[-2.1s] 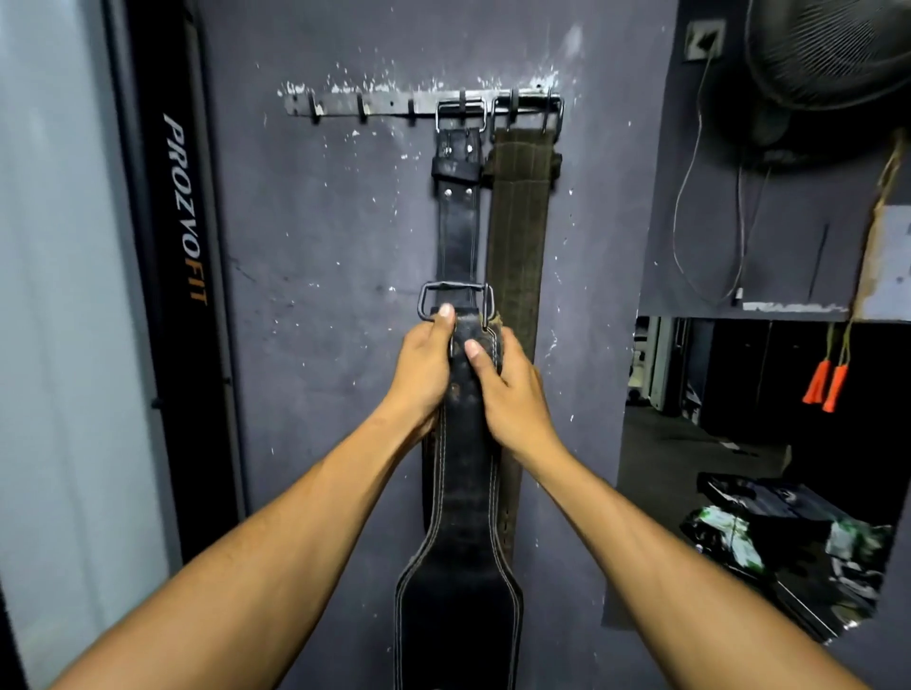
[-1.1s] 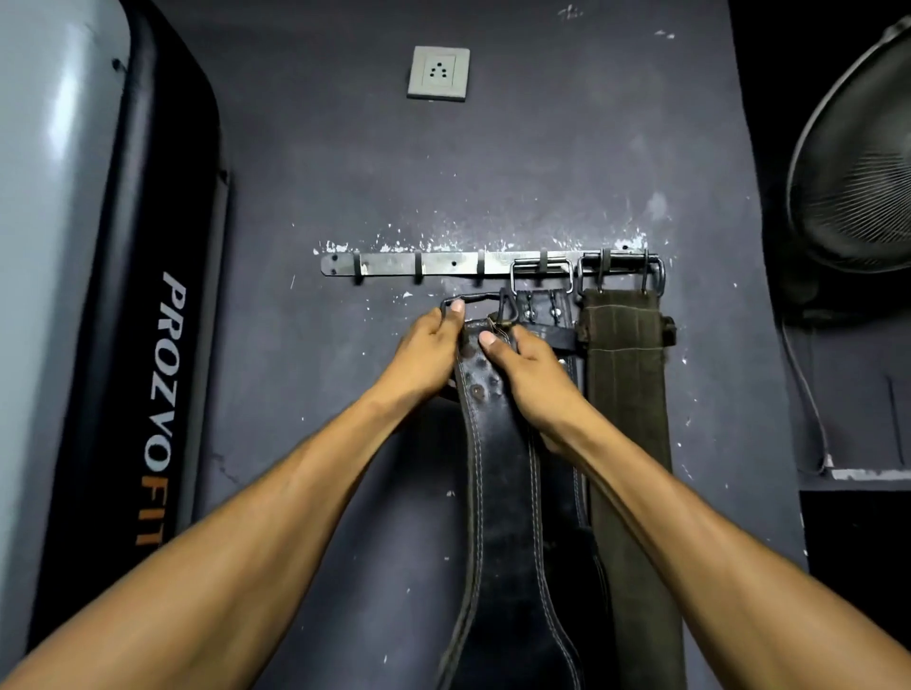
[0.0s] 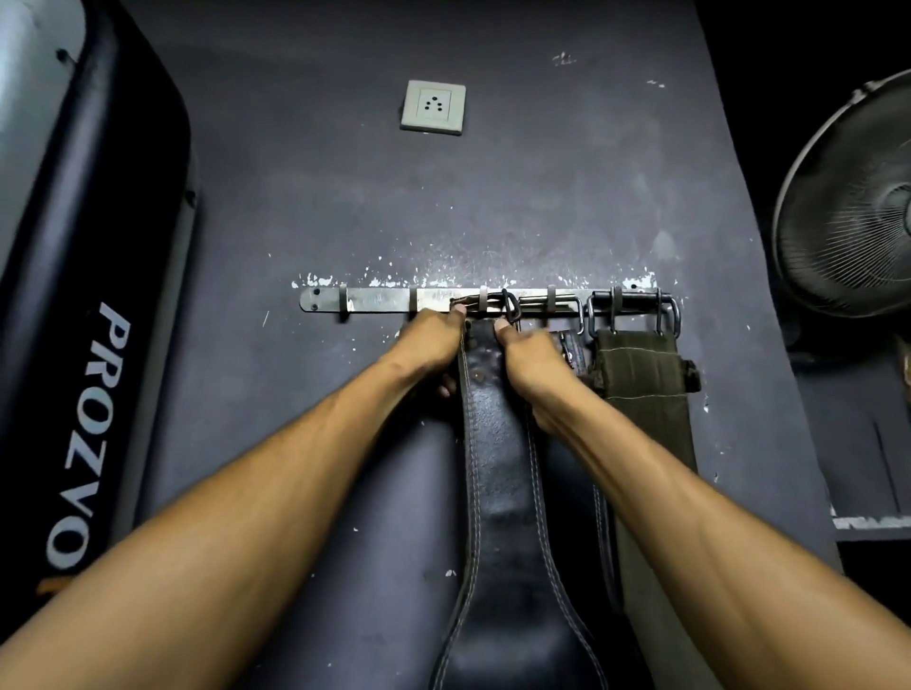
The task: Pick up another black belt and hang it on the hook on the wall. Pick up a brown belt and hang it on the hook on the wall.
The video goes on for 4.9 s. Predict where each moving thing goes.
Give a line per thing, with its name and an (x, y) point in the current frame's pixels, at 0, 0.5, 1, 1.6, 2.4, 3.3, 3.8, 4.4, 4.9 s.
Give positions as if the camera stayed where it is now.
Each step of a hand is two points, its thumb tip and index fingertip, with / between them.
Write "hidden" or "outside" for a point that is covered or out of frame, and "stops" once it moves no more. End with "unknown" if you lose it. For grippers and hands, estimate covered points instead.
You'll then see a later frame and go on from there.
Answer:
black leather belt with red and white logo: (510, 541) (472, 610) (476, 663) outside outside outside stops
left hand: (459, 303)/(461, 348) (464, 454)/(485, 467) (465, 595)/(485, 598) outside unknown
right hand: (495, 323)/(481, 352) (486, 440)/(490, 461) (509, 585)/(541, 619) outside unknown

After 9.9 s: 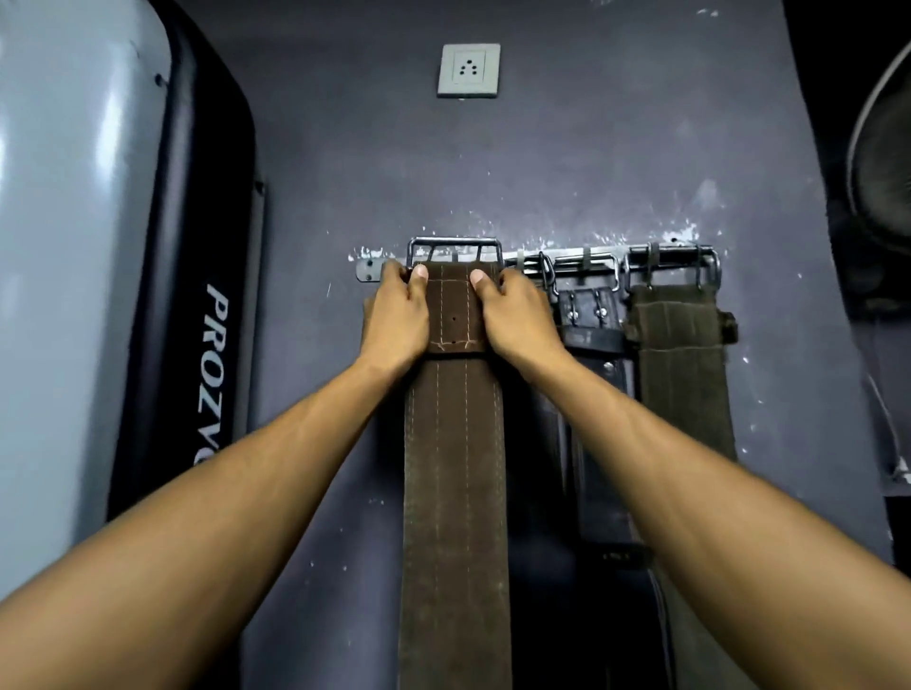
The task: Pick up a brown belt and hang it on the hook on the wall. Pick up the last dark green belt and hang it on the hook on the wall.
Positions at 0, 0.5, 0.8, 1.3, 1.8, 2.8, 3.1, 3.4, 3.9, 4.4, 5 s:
brown suede belt: (455, 477) (473, 474) (478, 511) (477, 565) (465, 629) outside outside (470, 623) stops
left hand: (415, 266)/(415, 286) (414, 323)/(423, 344) (428, 382)/(449, 401) (437, 500)/(463, 504) outside outside outside unknown
right hand: (477, 270)/(483, 298) (459, 320)/(455, 348) (462, 367)/(460, 400) (473, 499)/(461, 511) outside outside outside unknown

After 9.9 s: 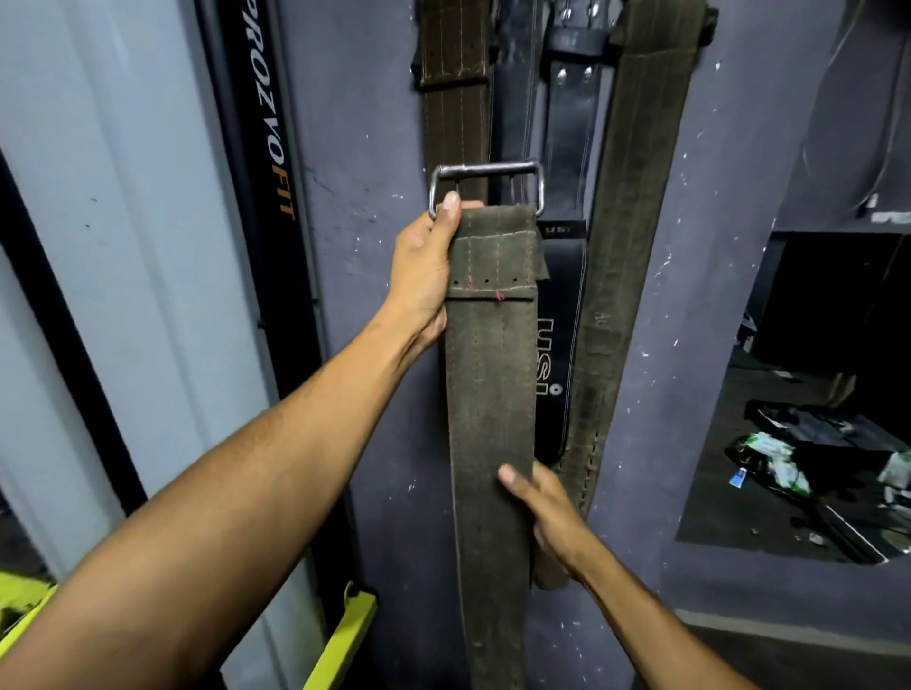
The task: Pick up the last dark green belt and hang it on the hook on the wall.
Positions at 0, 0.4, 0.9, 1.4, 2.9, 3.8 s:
dark green suede belt: (492, 420) (500, 393) (426, 236) (400, 168) (405, 205) (413, 272)
left hand: (457, 207)/(483, 219) (470, 192)/(465, 194) (387, 33)/(368, 7) outside (386, 176)/(406, 186) (401, 369)/(419, 380)
right hand: (493, 466)/(486, 454) (526, 198)/(523, 212) (427, 38)/outside outside (412, 172)/(406, 192) (410, 362)/(407, 362)

